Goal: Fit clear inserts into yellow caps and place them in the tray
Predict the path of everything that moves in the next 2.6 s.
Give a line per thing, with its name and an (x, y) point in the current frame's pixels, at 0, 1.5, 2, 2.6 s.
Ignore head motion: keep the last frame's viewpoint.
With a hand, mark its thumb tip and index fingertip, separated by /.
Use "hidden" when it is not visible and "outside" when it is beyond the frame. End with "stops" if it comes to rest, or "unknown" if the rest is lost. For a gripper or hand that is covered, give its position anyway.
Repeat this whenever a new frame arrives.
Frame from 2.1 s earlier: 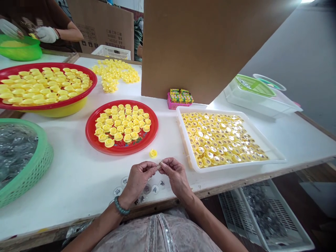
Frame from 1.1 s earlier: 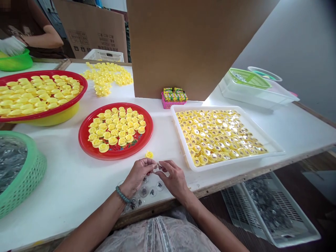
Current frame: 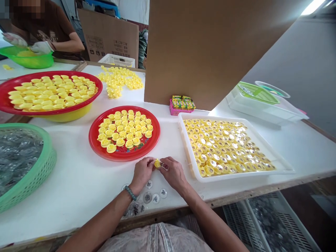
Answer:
left hand: (154, 161)/(157, 160) (163, 162)/(158, 163) stops

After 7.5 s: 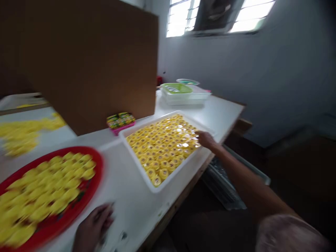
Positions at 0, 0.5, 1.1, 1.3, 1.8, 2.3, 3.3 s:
yellow cap: hidden (58, 208) (58, 208) (58, 208) (60, 208) (94, 229) (82, 238)
clear round insert: hidden hidden hidden hidden (107, 221) (112, 220) (87, 246)
right hand: (195, 137)/(193, 134) (110, 229)/(101, 232) (105, 247)/(102, 251) (104, 240)/(97, 245) (107, 223)/(107, 221) (112, 217)/(111, 220) (92, 246)/(87, 239)

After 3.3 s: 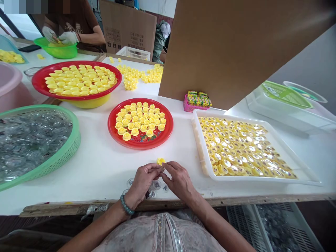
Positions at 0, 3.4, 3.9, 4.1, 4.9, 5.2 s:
yellow cap: (127, 137) (127, 137) (127, 137) (127, 137) (130, 132) (161, 157)
left hand: (162, 167)/(162, 166) (173, 154)/(166, 154) (166, 159)/(163, 159) (160, 153)/(159, 153) (135, 133)/(133, 130) (166, 158)/(165, 155)
right hand: (163, 171)/(161, 165) (293, 161)/(287, 157) (177, 187)/(177, 191) (176, 188)/(176, 190) (180, 170)/(178, 168) (184, 172)/(185, 171)

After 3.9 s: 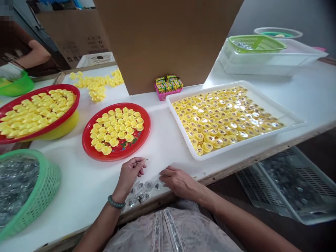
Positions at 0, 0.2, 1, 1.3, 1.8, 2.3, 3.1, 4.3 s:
yellow cap: (107, 150) (107, 150) (105, 147) (143, 159) (148, 161) stops
clear round insert: hidden hidden (161, 168) (160, 169) (161, 164) (149, 167) (149, 165) (147, 174)
left hand: (146, 162)/(146, 161) (137, 158)/(138, 158) (108, 148)/(106, 145) (146, 160)/(144, 157) (147, 162)/(150, 158) (145, 169)/(149, 164) (145, 168)/(143, 165) (146, 171)/(148, 170)
right hand: (165, 184)/(167, 187) (166, 184)/(166, 186) (161, 167)/(160, 165) (162, 169)/(164, 167) (166, 162)/(165, 159) (153, 165)/(151, 166) (152, 165)/(152, 154) (151, 177)/(145, 168)

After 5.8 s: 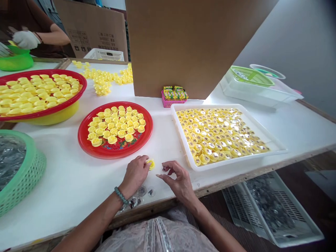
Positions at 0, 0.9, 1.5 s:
clear round insert: (163, 170) (162, 166) (158, 166)
left hand: (149, 163)/(151, 160) (148, 163)/(152, 159) (153, 165)/(157, 163)

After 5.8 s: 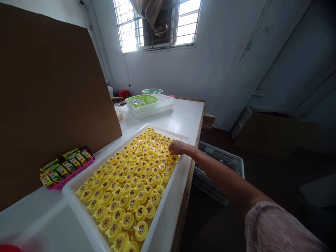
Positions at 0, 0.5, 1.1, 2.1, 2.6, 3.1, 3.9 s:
right hand: (171, 155)/(169, 153) (175, 151)/(175, 154) (131, 190)/(125, 185) unknown

